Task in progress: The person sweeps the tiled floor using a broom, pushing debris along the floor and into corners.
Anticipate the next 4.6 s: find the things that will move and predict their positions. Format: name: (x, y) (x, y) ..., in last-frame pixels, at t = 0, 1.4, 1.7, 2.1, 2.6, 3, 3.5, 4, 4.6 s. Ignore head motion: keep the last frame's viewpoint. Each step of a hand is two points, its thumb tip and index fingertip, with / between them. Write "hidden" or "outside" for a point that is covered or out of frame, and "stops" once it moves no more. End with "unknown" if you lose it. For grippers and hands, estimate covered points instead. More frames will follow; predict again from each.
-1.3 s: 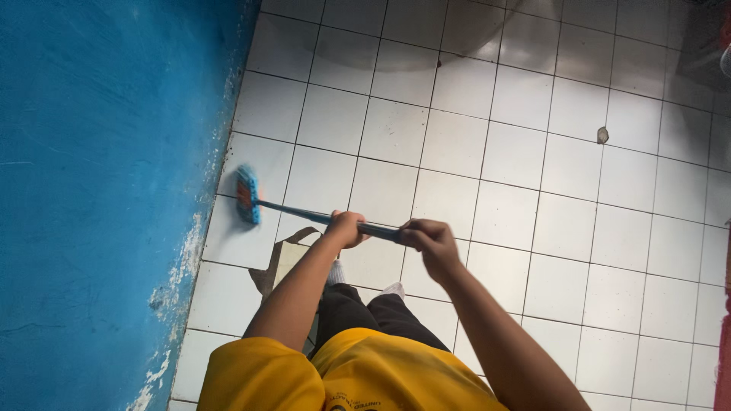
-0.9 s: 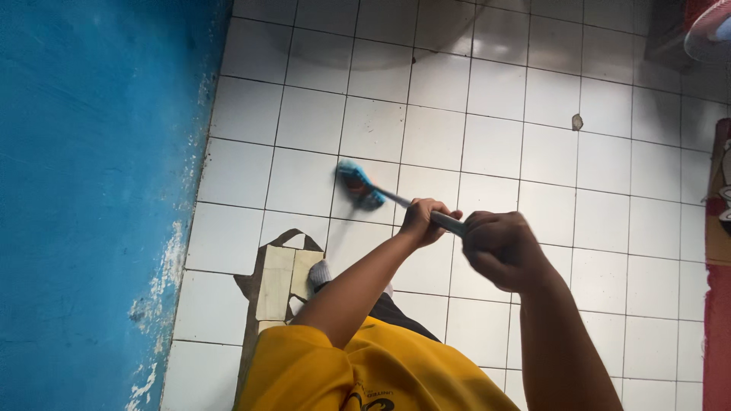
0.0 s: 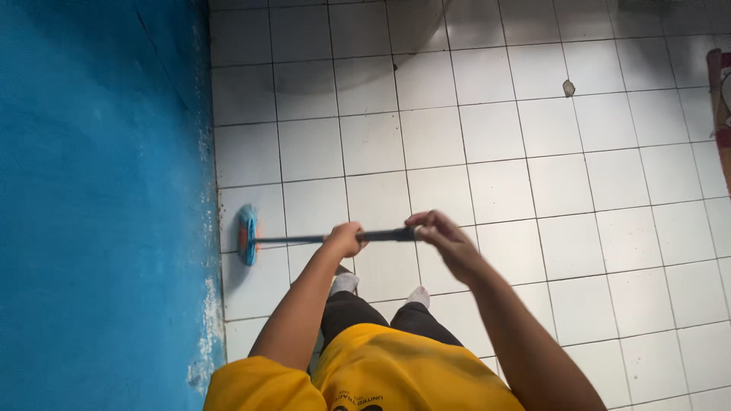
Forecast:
broom with gray handle and blue-orange head: (314, 239) (464, 317) outside outside (443, 260) (545, 353) (592, 387) (553, 272) (706, 383)
left hand: (366, 246)/(361, 241) outside/(491, 381) outside outside (433, 306)/(435, 297) outside/(546, 407) outside (524, 301)/(522, 298) outside
right hand: (421, 230)/(427, 233) outside outside outside (446, 382)/(441, 397) outside outside (608, 384)/(609, 402) outside

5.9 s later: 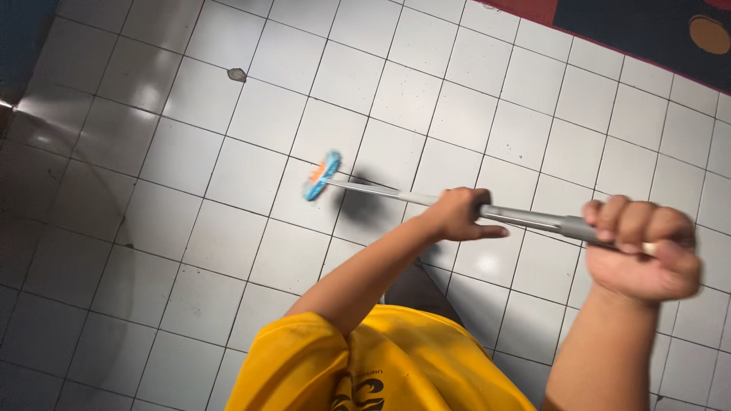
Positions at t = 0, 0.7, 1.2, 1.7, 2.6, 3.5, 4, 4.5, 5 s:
broom with gray handle and blue-orange head: (420, 199) (441, 147) (409, 123) (550, 33) (331, 36) (497, 52) (353, 91) outside outside
left hand: (504, 238)/(483, 213) (484, 170)/(473, 176) (458, 130)/(435, 143) (598, 75)/(585, 74) (375, 75)/(371, 75) (544, 92)/(525, 104) (390, 125)/(386, 122) outside (454, 2)/(447, 3)
right hand: (663, 250)/(652, 258) (582, 160)/(601, 163) (547, 115)/(556, 128) outside/(706, 16) (446, 11)/(448, 22) (627, 25)/(646, 35) (451, 88)/(464, 96) outside outside

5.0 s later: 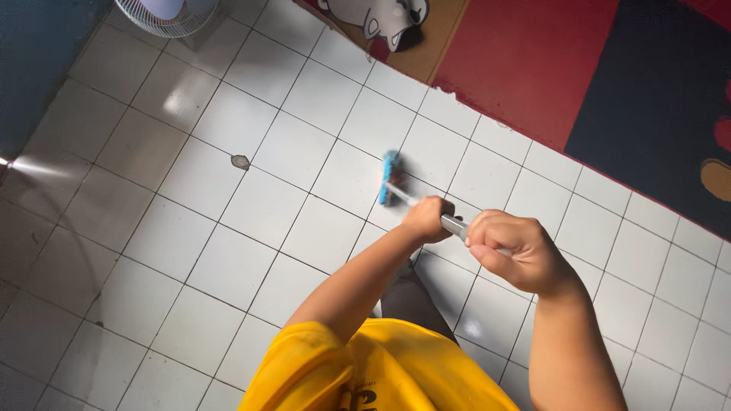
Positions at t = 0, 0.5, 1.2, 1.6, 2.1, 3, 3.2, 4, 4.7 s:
broom with gray handle and blue-orange head: (411, 201) (318, 177) (517, 43) (444, 42) (282, 55) outside outside (560, 62) (407, 81)
left hand: (454, 227)/(447, 222) (361, 192)/(362, 189) (577, 73)/(556, 74) (479, 84)/(478, 85) (341, 83)/(337, 81) (404, 47)/(391, 43) (447, 44)/(424, 50) (606, 111)/(594, 114) (440, 117)/(432, 125)
right hand: (475, 251)/(494, 261) (422, 179)/(422, 185) outside/(693, 2) (536, 13)/(561, 15) (388, 24)/(399, 31) outside/(428, 10) outside outside (512, 80)/(535, 79)

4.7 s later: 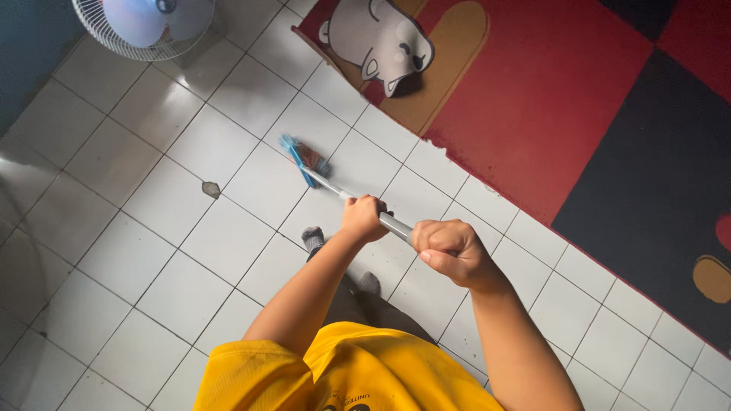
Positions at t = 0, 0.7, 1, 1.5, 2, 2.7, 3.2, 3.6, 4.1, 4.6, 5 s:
broom with gray handle and blue-orange head: (344, 195) (282, 123) (321, 80) (219, 119) (187, 59) (239, 20) outside outside outside outside outside
left hand: (391, 217)/(383, 222) (369, 136)/(351, 139) (403, 112)/(397, 105) (295, 145)/(294, 144) (291, 72)/(268, 68) (304, 30)/(299, 43) outside/(282, 2) outside outside outside outside
right hand: (427, 258)/(453, 262) (411, 106)/(425, 124) (386, 23)/(410, 47) (284, 94)/(309, 97) outside outside outside outside outside outside outside

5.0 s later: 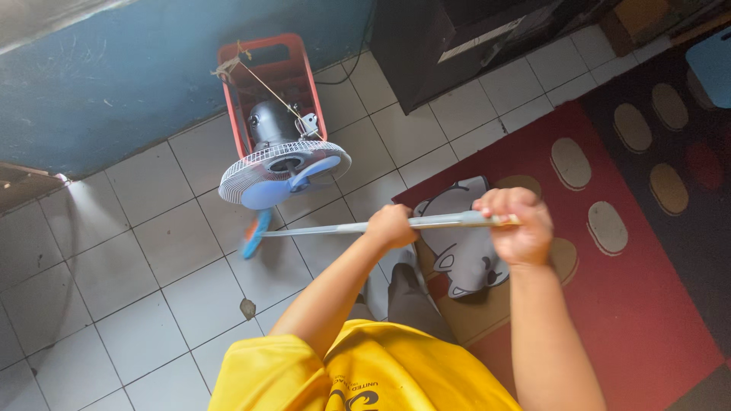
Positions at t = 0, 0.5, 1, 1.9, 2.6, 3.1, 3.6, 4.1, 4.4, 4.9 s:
broom with gray handle and blue-orange head: (354, 227) (478, 124) (440, 80) (444, 135) (301, 241) (268, 268) (267, 300) (165, 312) (144, 258) (114, 271)
left hand: (413, 232)/(410, 222) (526, 152)/(528, 143) (471, 116)/(457, 99) (492, 134)/(486, 132) (352, 209)/(347, 206) (355, 210)/(330, 217) (327, 230)/(327, 232) (240, 253)/(229, 267) (199, 217)/(199, 220) (175, 213)/(177, 231)
right hand: (517, 206)/(516, 221) (658, 123)/(668, 147) (513, 110)/(519, 120) (585, 60)/(587, 78) (373, 194)/(396, 187) (371, 178)/(394, 203) (264, 272)/(293, 272) (227, 304)/(241, 304) (5, 250)/(87, 242) (113, 221)/(124, 221)

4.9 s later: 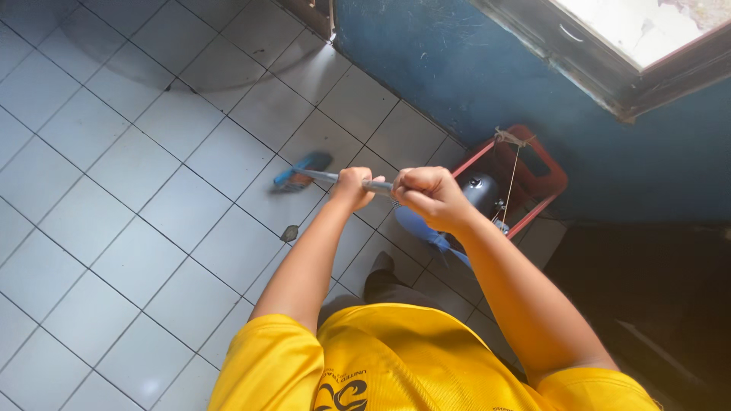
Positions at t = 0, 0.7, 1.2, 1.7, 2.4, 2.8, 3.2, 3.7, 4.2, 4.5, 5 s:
broom with gray handle and blue-orange head: (333, 178) (462, 96) (408, 64) (435, 56) (282, 75) (261, 203) (262, 275) (256, 189) (107, 342) (131, 397) (107, 308)
left hand: (384, 182)/(368, 189) (478, 106)/(467, 117) (470, 102)/(455, 97) (459, 91)/(452, 89) (362, 80)/(348, 86) (330, 173)/(313, 180) (317, 234)/(306, 242) (317, 171)/(308, 182) (206, 269)/(184, 273) (201, 325)/(192, 330) (190, 255)/(189, 254)
right hand: (405, 191)/(408, 199) (470, 39)/(498, 57) outside/(555, 19) (440, 17)/(446, 21) (406, 27)/(423, 30) (373, 138)/(376, 128) (312, 218)/(319, 214) (277, 243)/(287, 236) (148, 240)/(177, 248) (142, 341)/(155, 340) (104, 337)/(101, 344)

